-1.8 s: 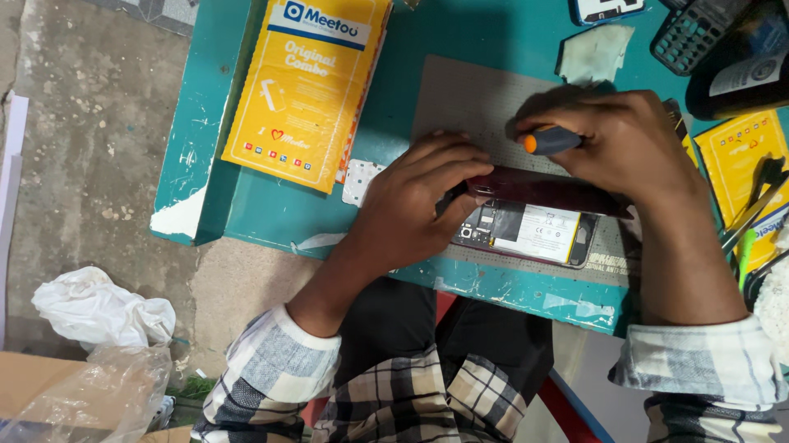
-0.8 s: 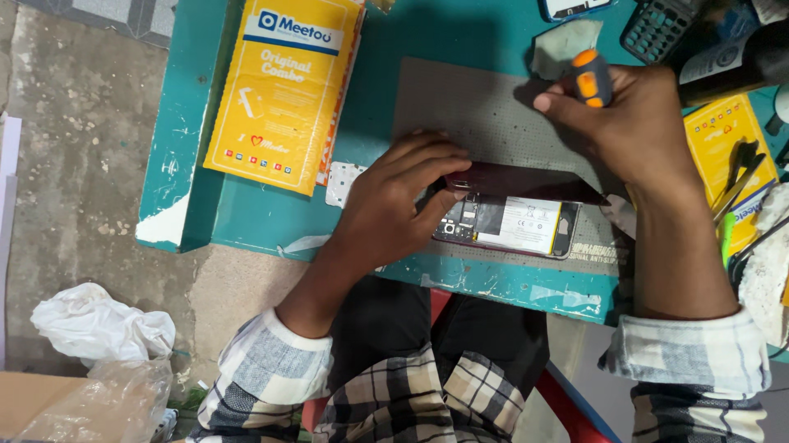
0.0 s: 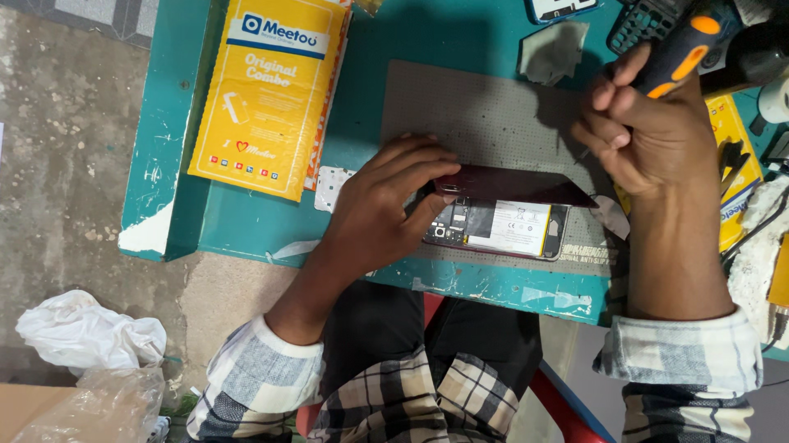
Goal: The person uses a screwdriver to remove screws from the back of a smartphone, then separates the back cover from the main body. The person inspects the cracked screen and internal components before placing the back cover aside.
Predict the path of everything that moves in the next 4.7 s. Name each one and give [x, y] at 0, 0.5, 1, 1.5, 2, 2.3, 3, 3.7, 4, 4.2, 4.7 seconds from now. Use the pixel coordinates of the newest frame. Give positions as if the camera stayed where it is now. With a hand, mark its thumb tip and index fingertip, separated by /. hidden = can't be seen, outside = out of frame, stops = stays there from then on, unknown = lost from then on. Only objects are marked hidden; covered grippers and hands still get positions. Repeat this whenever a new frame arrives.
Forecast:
dark grey and orange screwdriver: [660, 74] [698, 99] [698, 101] [690, 110] [696, 120] [694, 120] [699, 125] [782, 305] outside [770, 351] [730, 345]
left hand: [449, 202]/[453, 167] [447, 199]/[450, 166] [446, 198]/[449, 165] [447, 197]/[450, 164] [447, 199]/[450, 163] [447, 198]/[449, 162] [446, 199]/[450, 164] [436, 200]/[445, 172] [435, 193]/[449, 167] [441, 189]/[447, 173] [451, 197]/[452, 174]
right hand: [623, 100]/[630, 90] [718, 146]/[678, 140] [719, 160]/[676, 144] [681, 161]/[663, 146] [675, 168]/[666, 156] [681, 181]/[665, 153] [682, 168]/[667, 162] [701, 229]/[714, 223] [739, 325]/[744, 327] [741, 341]/[751, 336] [722, 337]/[761, 315]

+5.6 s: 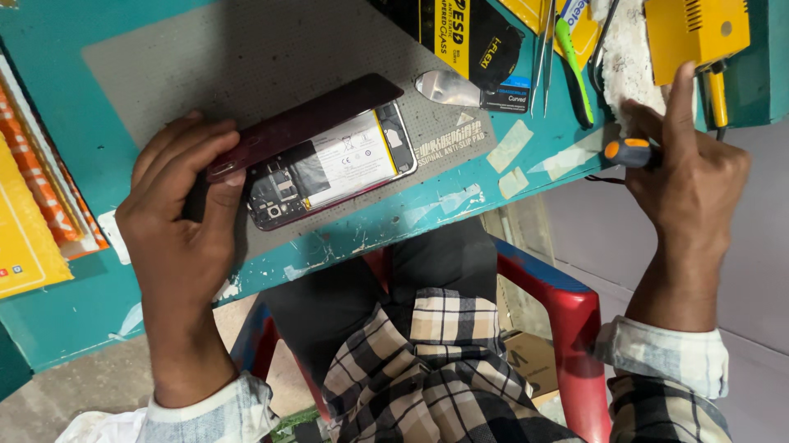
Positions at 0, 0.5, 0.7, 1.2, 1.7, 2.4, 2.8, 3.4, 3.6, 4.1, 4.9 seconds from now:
dark grey and orange screwdriver: [636, 153] [647, 148] [639, 147] [641, 148] [641, 151] [655, 144] [584, 148] [432, 156] [402, 161] [380, 153] [349, 162]
maroon phone back cover: [306, 122] [306, 120] [305, 122] [305, 121] [311, 120] [314, 122] [307, 114] [263, 122] [258, 122] [251, 124] [249, 125]
left hand: [250, 164]/[232, 136] [250, 162]/[233, 134] [248, 161]/[232, 136] [248, 164]/[232, 136] [253, 163]/[237, 143] [256, 166]/[243, 140] [245, 167]/[228, 136] [209, 164]/[191, 140] stops
right hand: [640, 136]/[695, 75] [656, 138]/[654, 97] [650, 142]/[635, 108] [650, 143]/[637, 111] [651, 141]/[640, 108] [660, 126]/[663, 106] [640, 151]/[647, 119] [396, 160]/[458, 99] [368, 170]/[485, 138] [364, 157]/[435, 150] [349, 159]/[381, 167]

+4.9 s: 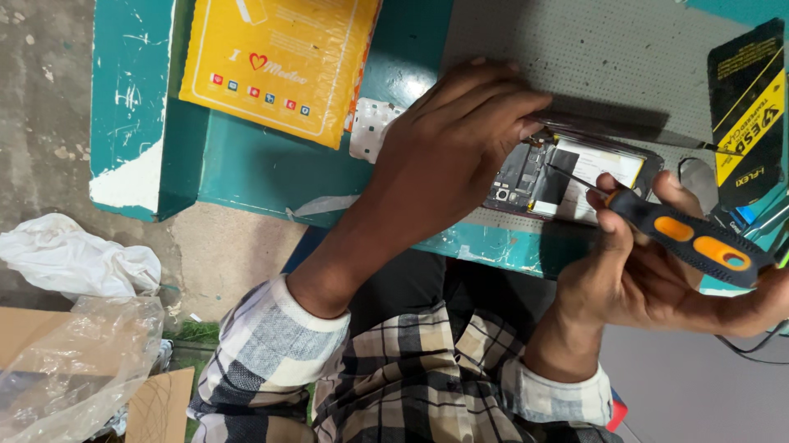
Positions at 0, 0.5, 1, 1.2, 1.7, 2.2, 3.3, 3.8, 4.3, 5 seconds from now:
dark grey and orange screwdriver: [656, 221] [634, 225] [624, 222] [624, 220] [624, 218] [638, 232] hidden outside [679, 80] [646, 202]
maroon phone back cover: [623, 134] [610, 131] [591, 126] [590, 122] [605, 128] [610, 123] [611, 118] [595, 142] [621, 120] [610, 108]
left hand: [524, 129]/[537, 97] [525, 131]/[528, 100] [525, 131]/[521, 99] [522, 130]/[520, 100] [519, 130]/[525, 99] [515, 127]/[528, 97] [517, 125]/[528, 96] [502, 135]/[534, 104] [509, 127]/[527, 98] [516, 115]/[514, 90]
right hand: [613, 203]/[770, 278] [609, 196]/[716, 272] [603, 196]/[691, 271] [604, 196]/[696, 268] [602, 193]/[700, 261] [613, 221]/[749, 294] [758, 209]/outside outside [734, 126]/outside [618, 186]/[741, 248]

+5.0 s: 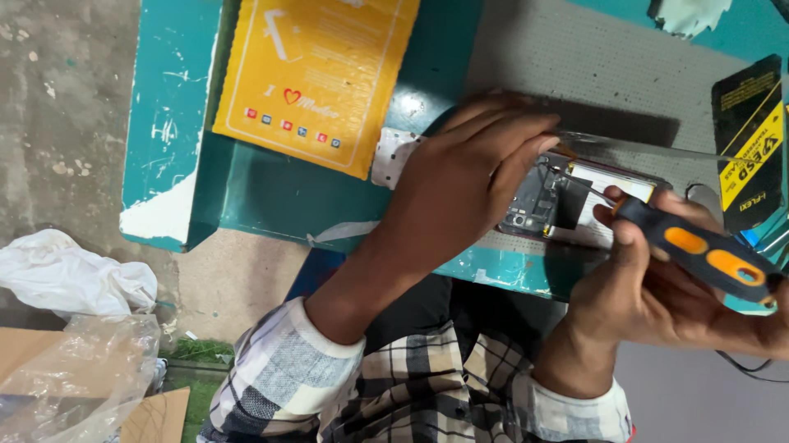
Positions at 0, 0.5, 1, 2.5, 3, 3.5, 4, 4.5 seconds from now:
dark grey and orange screwdriver: [666, 231] [676, 224] [673, 229] [601, 265] [720, 282] [722, 170] [712, 161] [712, 161]
maroon phone back cover: [639, 146] [631, 145] [638, 148] [636, 145] [636, 139] [628, 119] [620, 105] [602, 98]
left hand: [546, 149]/[543, 125] [541, 146]/[539, 126] [545, 151]/[547, 123] [544, 147]/[547, 123] [544, 145]/[548, 122] [541, 139]/[542, 117] [533, 133]/[539, 104] [523, 133]/[530, 97]
right hand: [636, 214]/[762, 281] [651, 209]/[778, 261] [646, 215]/[764, 281] [586, 236]/[651, 312] [692, 263]/[782, 320] [705, 216]/[715, 223] [611, 210]/[580, 192] [620, 203]/[570, 175]

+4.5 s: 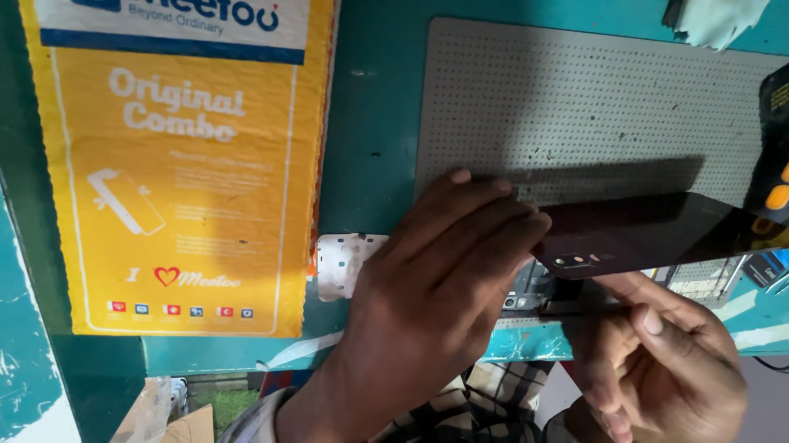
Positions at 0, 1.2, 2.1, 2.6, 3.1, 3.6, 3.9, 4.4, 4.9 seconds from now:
maroon phone back cover: [647, 234] [660, 266] [676, 279] [682, 305] [664, 294] [651, 294] [641, 285] [650, 308] [740, 380]
smartphone body with cracked screen: [579, 290] [579, 290] [579, 290] [579, 290] [579, 290] [579, 290] [579, 290] [630, 291] [704, 343]
left hand: [524, 251]/[534, 224] [544, 263]/[550, 242] [534, 257]/[563, 244] [539, 271]/[575, 269] [531, 286]/[572, 281] [551, 343]/[617, 251] [534, 315]/[621, 256] [531, 322]/[650, 297] [599, 414]/outside
right hand: [657, 308]/[590, 255] [706, 292]/[595, 245] [701, 317]/[634, 247] [723, 316]/[782, 303] [660, 318]/outside [637, 310]/outside [642, 308]/outside [629, 316]/outside [753, 407]/outside

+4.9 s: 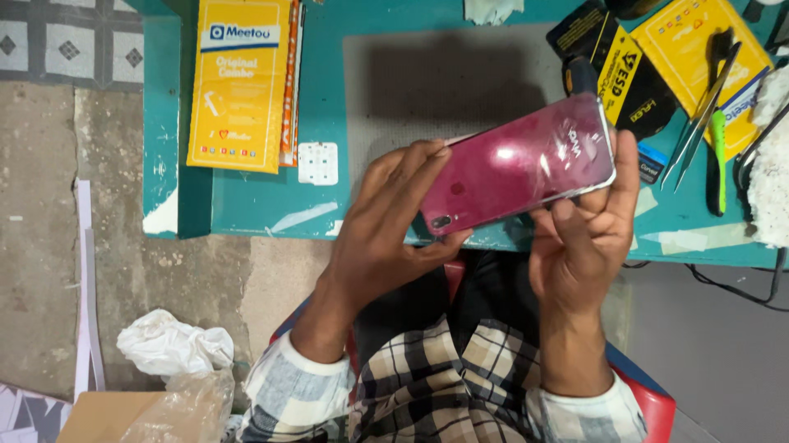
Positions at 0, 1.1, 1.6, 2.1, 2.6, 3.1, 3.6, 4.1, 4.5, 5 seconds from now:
maroon phone back cover: [515, 166] [515, 143] [502, 208] [494, 232] [466, 175] [468, 184] [487, 183] [503, 186] [490, 192] [495, 204]
smartphone body with cracked screen: [518, 172] [518, 151] [499, 205] [485, 221] [460, 168] [426, 184] [430, 177] [443, 185] [433, 186] [432, 198]
left hand: [462, 232]/[440, 152] [477, 215]/[455, 131] [373, 212]/[448, 220] [484, 264]/[515, 221] [483, 212]/[461, 147] [459, 207]/[442, 178] [473, 210]/[458, 182] [486, 218]/[465, 185] [478, 220]/[460, 185] [484, 241]/[463, 207]
right hand: [564, 202]/[625, 141] [584, 154]/[571, 127] [559, 166]/[529, 154] [505, 164]/[476, 150] [504, 263]/[521, 228] [510, 270]/[513, 241] [508, 263]/[512, 242] [507, 258]/[508, 242] [508, 267]/[507, 247] [513, 281]/[513, 258]

